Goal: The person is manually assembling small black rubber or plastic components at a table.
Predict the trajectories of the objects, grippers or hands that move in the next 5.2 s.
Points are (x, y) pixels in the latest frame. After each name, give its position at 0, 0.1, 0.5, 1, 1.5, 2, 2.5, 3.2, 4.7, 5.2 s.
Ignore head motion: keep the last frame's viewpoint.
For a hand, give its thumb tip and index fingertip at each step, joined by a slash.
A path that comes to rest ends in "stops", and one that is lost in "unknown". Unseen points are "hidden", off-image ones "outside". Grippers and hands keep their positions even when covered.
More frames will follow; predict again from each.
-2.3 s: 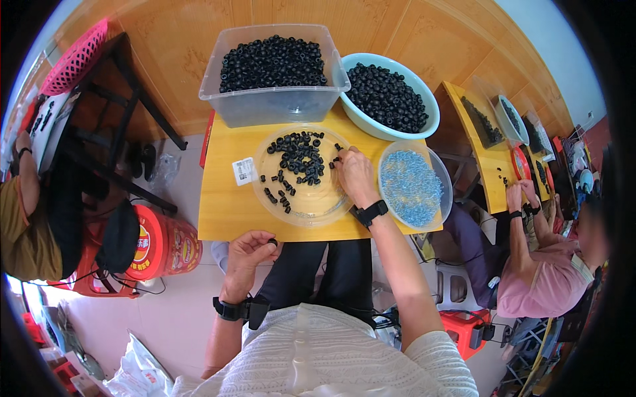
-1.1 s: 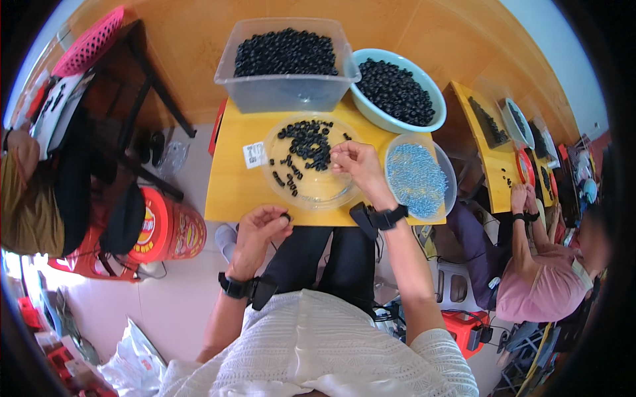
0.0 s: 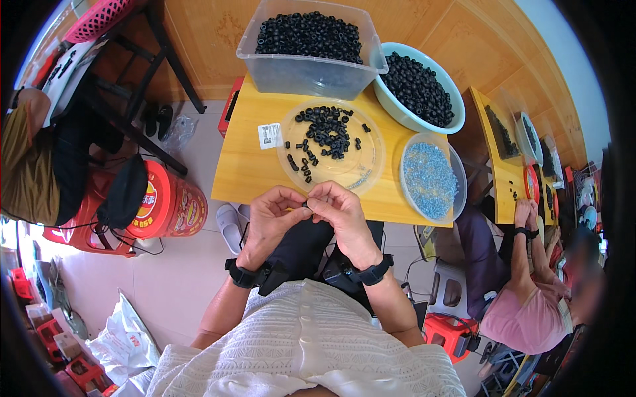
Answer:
black plastic cap: (305, 204) (307, 208) (298, 206) (286, 205) (290, 208) (286, 209) (302, 193) (309, 201) (313, 206) (317, 201)
small black insert: (358, 140) (358, 140) (358, 140) (358, 140) (359, 137) (360, 133) (327, 179) (309, 202) hidden hidden
left hand: (307, 211)/(302, 199) (308, 214)/(304, 201) (298, 211)/(293, 200) (286, 210)/(281, 200) (288, 212)/(285, 202) (284, 214)/(280, 203) (298, 198)/(297, 186) (308, 208)/(308, 194) (311, 211)/(314, 200) (316, 207)/(317, 197)
right hand: (311, 200)/(310, 197) (315, 200)/(314, 197) (353, 132)/(350, 129) (363, 123)/(357, 114) (359, 140)/(360, 138) (365, 137)/(361, 135) (335, 177)/(330, 169) (321, 199)/(318, 192) (324, 204)/(318, 196) (326, 204)/(326, 199)

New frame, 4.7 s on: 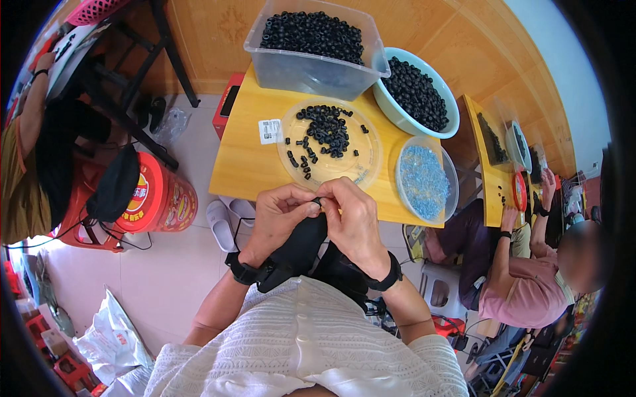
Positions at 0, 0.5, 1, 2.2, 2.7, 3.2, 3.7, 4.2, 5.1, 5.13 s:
black plastic cap: (317, 201) (320, 197) (326, 198) (360, 158) hidden hidden hidden hidden hidden hidden
left hand: (314, 207)/(317, 195) (318, 202)/(320, 193) (318, 196)/(322, 191) (311, 194)/(318, 193) (298, 198)/(305, 198) (294, 198)/(301, 198) (291, 199)/(298, 198) (285, 198)/(294, 197) (294, 200)/(299, 191) (295, 201)/(300, 192)
right hand: (328, 199)/(323, 191) (328, 200)/(329, 195) (327, 205)/(334, 191) (357, 163)/(363, 155) (382, 141)/(380, 136) (356, 158)/(354, 152) (345, 154)/(340, 145) (332, 141)/(328, 137) (301, 203)/(300, 195) (302, 204)/(300, 196)

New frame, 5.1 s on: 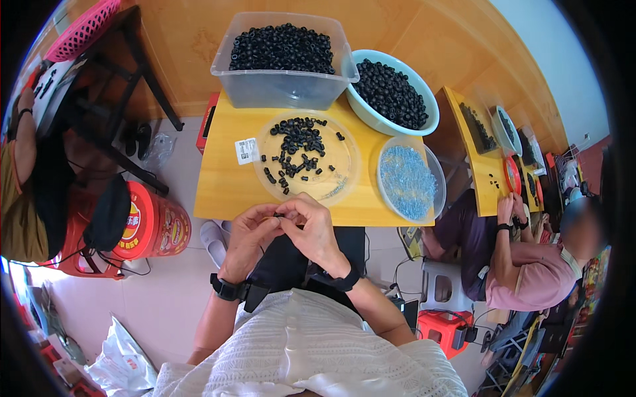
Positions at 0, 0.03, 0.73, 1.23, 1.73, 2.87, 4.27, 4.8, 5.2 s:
black plastic cap: (279, 214) (280, 215) (271, 218) (272, 218) (274, 220) (296, 213) (281, 225) (279, 225) (285, 221)
tiny translucent blue pin: hidden hidden hidden (336, 166) (336, 178) (300, 199) hidden hidden (300, 219)
left hand: (274, 218)/(278, 207) (275, 219)/(279, 208) (268, 219)/(271, 209) (268, 218)/(272, 211) (269, 219)/(273, 212) (293, 205)/(300, 204) (279, 217)/(286, 219) (278, 218)/(286, 218) (284, 223)/(287, 209)
right hand: (281, 220)/(279, 212) (283, 220)/(280, 213) (345, 176)/(344, 171) (339, 173)/(337, 164) (344, 183)/(340, 176) (299, 200)/(298, 195) (313, 218)/(314, 215) (315, 217)/(315, 214) (305, 222)/(300, 213)

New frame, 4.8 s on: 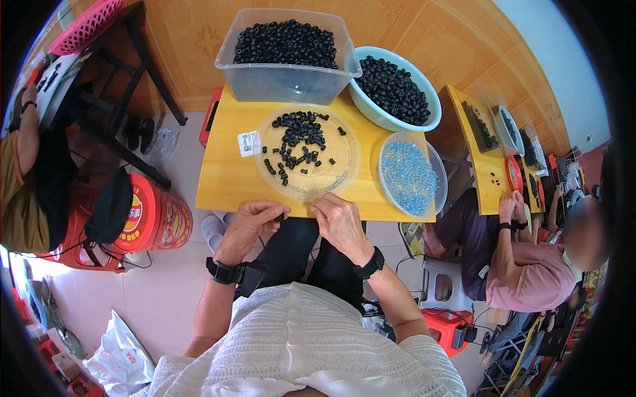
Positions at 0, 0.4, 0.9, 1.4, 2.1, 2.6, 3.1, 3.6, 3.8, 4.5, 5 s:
black plastic cap: (280, 216) (286, 212) (293, 220) (290, 213) (282, 207) (283, 204) (283, 206) (286, 208) (287, 207) (286, 200) (297, 204)
small black insert: (332, 162) (332, 162) (332, 162) (332, 162) (333, 159) (289, 200) (283, 206) hidden hidden hidden hidden
left hand: (280, 209)/(287, 209) (285, 214)/(289, 201) (292, 225)/(295, 215) (286, 216)/(288, 206) (278, 211)/(280, 200) (280, 210)/(280, 196) (284, 212)/(282, 199) (287, 214)/(287, 204) (287, 212)/(287, 202) (285, 203)/(284, 197) (289, 206)/(294, 215)
right hand: (317, 210)/(316, 206) (306, 214)/(302, 205) (300, 221)/(300, 216) (312, 204)/(312, 201) (336, 163)/(334, 158) (298, 201)/(292, 193) (295, 206)/(291, 199) (296, 208)/(293, 206) (296, 202)/(295, 199) (291, 210)/(291, 198) (298, 211)/(302, 200)

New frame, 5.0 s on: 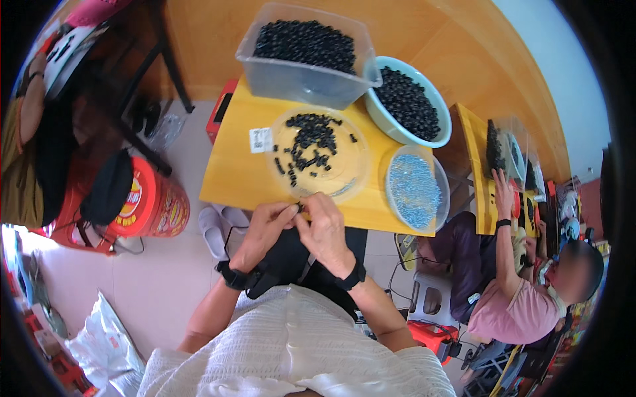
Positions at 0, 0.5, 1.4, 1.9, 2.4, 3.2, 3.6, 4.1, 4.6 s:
black plastic cap: hidden hidden hidden hidden hidden (291, 205) (279, 208) (272, 209) (273, 210)
left hand: (292, 209)/(296, 218) (289, 213)/(291, 228) (276, 207)/(284, 210) (276, 208)/(284, 210) (272, 208)/(281, 210) (282, 208)/(286, 203) (275, 211)/(277, 207) (268, 210)/(270, 204) (269, 209)/(270, 205)
right hand: (301, 214)/(305, 204) (299, 219)/(302, 213) (398, 100)/(406, 87) (331, 179)/(329, 174) (305, 152)/(300, 144) (294, 210)/(295, 188) (306, 206)/(307, 196) (320, 179)/(328, 175) (314, 182)/(323, 174)

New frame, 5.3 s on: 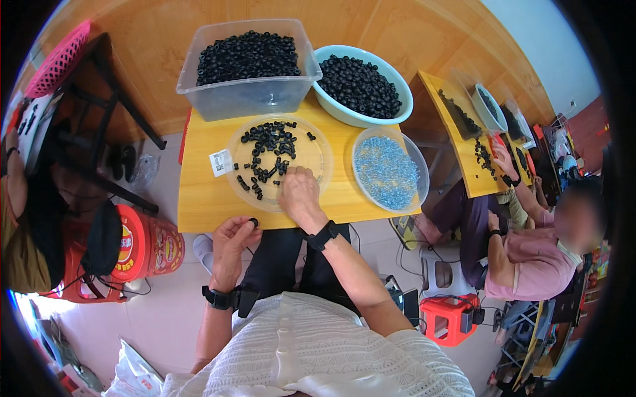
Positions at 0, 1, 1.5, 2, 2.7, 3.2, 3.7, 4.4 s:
black plastic cap: (253, 222) (268, 229) (263, 224) (251, 227) (258, 224) (262, 228) (265, 223) (267, 212)
small black insert: (276, 183) (276, 183) (276, 183) (279, 179) (269, 215) (263, 228) hidden hidden
left hand: (250, 223)/(251, 218) (265, 233)/(267, 223) (258, 227)/(262, 217) (245, 228)/(248, 217) (252, 228)/(255, 216) (259, 232)/(259, 222) (265, 228)/(262, 220) (264, 216)/(263, 211)
right hand: (287, 189)/(290, 179) (274, 230)/(274, 225) (290, 220)/(284, 213) (285, 180)/(282, 175) (276, 214)/(268, 208) (271, 226)/(267, 223) (274, 220)/(275, 217) (270, 221)/(272, 212)

